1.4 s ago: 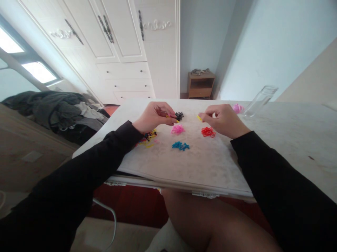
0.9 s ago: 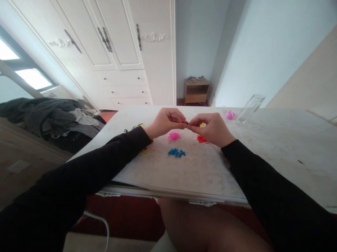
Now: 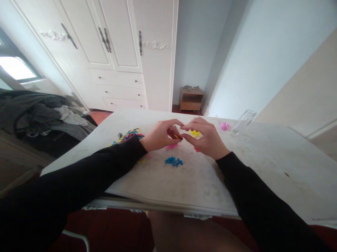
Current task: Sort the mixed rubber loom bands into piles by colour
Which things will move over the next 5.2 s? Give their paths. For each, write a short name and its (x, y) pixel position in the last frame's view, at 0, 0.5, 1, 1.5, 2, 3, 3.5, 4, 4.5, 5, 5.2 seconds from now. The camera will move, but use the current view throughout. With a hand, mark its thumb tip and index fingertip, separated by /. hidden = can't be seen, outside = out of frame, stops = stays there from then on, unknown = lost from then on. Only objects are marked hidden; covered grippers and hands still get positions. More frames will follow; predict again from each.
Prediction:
yellow loom band: (176, 136) (179, 136) (194, 125) hidden hidden hidden hidden hidden hidden hidden hidden
pink loom band: hidden hidden hidden hidden (181, 136) (177, 143) hidden hidden hidden hidden hidden
black loom band: (181, 138) (180, 137) (180, 136) (180, 137) (179, 138) (171, 122) (161, 138) (164, 134) stops
left hand: (181, 142)/(184, 131) (182, 142)/(183, 130) (182, 140)/(179, 136) (182, 141)/(180, 135) (182, 142)/(179, 138) (172, 125)/(171, 123) (166, 126)/(169, 124) (163, 138)/(162, 138) (161, 130)/(159, 130) (149, 145)/(150, 141) (147, 147)/(146, 145)
right hand: (183, 133)/(181, 132) (182, 135)/(180, 139) (198, 127)/(197, 128) (192, 133)/(191, 132) (182, 137)/(180, 140) (181, 144)/(178, 145) (181, 142)/(179, 141) (182, 142)/(181, 144) (183, 143)/(182, 145) stops

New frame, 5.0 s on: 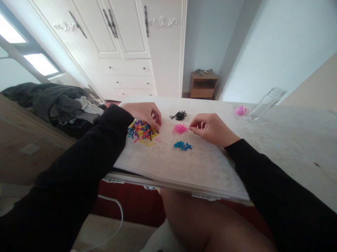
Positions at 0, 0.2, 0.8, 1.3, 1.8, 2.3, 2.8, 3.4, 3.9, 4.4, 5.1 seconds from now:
yellow loom band: hidden hidden hidden (177, 126) (180, 126) (184, 125) (187, 124) (188, 123) (187, 122) (191, 118) (215, 111)
left hand: (158, 130)/(159, 127) (157, 132)/(155, 130) (161, 129)/(158, 125) (182, 133)/(178, 125) (186, 135)/(182, 128) (188, 126)/(188, 121) (193, 125)/(184, 122) (194, 122)/(184, 121) (193, 119)/(183, 118) (181, 111)/(177, 110) (173, 113)/(173, 111)
right hand: (192, 128)/(192, 131) (192, 129)/(192, 132) (192, 128)/(191, 131) (186, 129)/(188, 130) (186, 129)/(187, 132) (185, 128)/(188, 129) (184, 125)/(189, 126) (189, 125)/(190, 127) (192, 124)/(193, 125) (196, 118)/(198, 121) (218, 112)/(219, 113)

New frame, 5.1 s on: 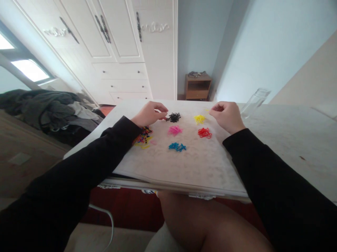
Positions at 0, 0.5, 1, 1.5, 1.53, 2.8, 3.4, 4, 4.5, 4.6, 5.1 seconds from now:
black loom band: hidden hidden hidden hidden hidden (167, 124) (171, 124) (178, 118) (179, 117) hidden hidden
left hand: (167, 115)/(167, 114) (162, 114)/(161, 115) (152, 134)/(150, 132) (154, 130)/(152, 129) (154, 130)/(153, 128) (178, 114)/(172, 114) (180, 117)/(175, 115) (181, 122)/(178, 117) (173, 117)/(171, 110) (173, 117)/(171, 108) (180, 123)/(179, 113)
right hand: (211, 112)/(211, 113) (204, 117)/(205, 117) (205, 117)/(206, 117) (206, 117)/(206, 118) (206, 117)/(206, 118) (174, 127)/(180, 132) (171, 125)/(173, 132) (178, 121)/(180, 125) (182, 118)/(184, 120) (183, 118)/(184, 120) (177, 122)/(174, 118)

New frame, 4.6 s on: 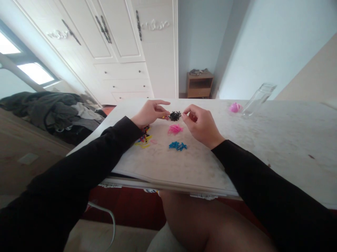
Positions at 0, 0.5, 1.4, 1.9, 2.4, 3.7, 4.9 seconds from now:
red loom band: hidden (177, 121) (178, 119) (201, 115) hidden hidden hidden
yellow loom band: (165, 117) (167, 122) (168, 127) (167, 126) hidden hidden (172, 120)
left hand: (173, 116)/(172, 107) (180, 122)/(179, 112) (180, 127)/(178, 116) (178, 125)/(177, 115) (179, 127)/(178, 117) (176, 116)/(171, 113) (180, 116)/(176, 114)
right hand: (183, 116)/(185, 119) (177, 121)/(174, 117) (180, 118)/(182, 121) (199, 116)/(202, 120) (204, 120)/(209, 122) (187, 128)/(187, 130) (177, 133)/(166, 124)

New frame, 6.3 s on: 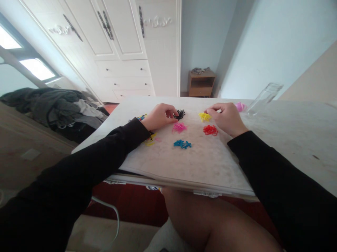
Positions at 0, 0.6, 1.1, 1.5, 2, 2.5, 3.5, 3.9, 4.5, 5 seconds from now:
blue loom band: hidden hidden hidden hidden hidden hidden (177, 122) (183, 138) hidden hidden
black loom band: hidden hidden hidden hidden (154, 118) (158, 117) (181, 116) (182, 119) (184, 121) (184, 124)
left hand: (177, 121)/(177, 118) (167, 109)/(168, 107) (158, 120)/(158, 119) (152, 126)/(157, 124) (154, 121)/(158, 118) (158, 120)/(161, 114) (184, 115)/(182, 111) (184, 117)/(182, 112) (186, 123)/(183, 113) (186, 127)/(185, 114)
right hand: (208, 111)/(204, 114) (202, 121)/(204, 113) (207, 115)/(207, 111) (207, 115)/(207, 114) (207, 115)/(207, 116) (207, 116)/(206, 116) (180, 133)/(175, 129) (184, 141)/(180, 135) (186, 123)/(187, 122) (185, 124)/(181, 124)

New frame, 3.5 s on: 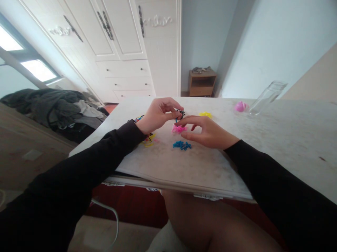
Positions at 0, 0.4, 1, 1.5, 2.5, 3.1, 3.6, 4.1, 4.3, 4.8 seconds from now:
blue loom band: (176, 122) (182, 139) hidden hidden hidden hidden hidden hidden hidden hidden
black loom band: (181, 117) (181, 119) (184, 122) (184, 124) (184, 125) (184, 129) (184, 128) (176, 111) hidden hidden
left hand: (184, 115)/(181, 111) (184, 117)/(182, 112) (186, 124)/(182, 113) (186, 128)/(185, 114) (187, 129)/(184, 117) (188, 132)/(185, 122) (187, 131)/(183, 122) (179, 112)/(172, 106) (177, 110)/(172, 106) (179, 113)/(181, 112)
right hand: (180, 134)/(174, 130) (184, 142)/(180, 136) (186, 124)/(187, 122) (185, 125)/(181, 125) (190, 124)/(189, 126) (186, 128)/(184, 130) (190, 119)/(190, 122) (187, 124)/(183, 127) (187, 127)/(182, 127) (189, 128)/(181, 123)

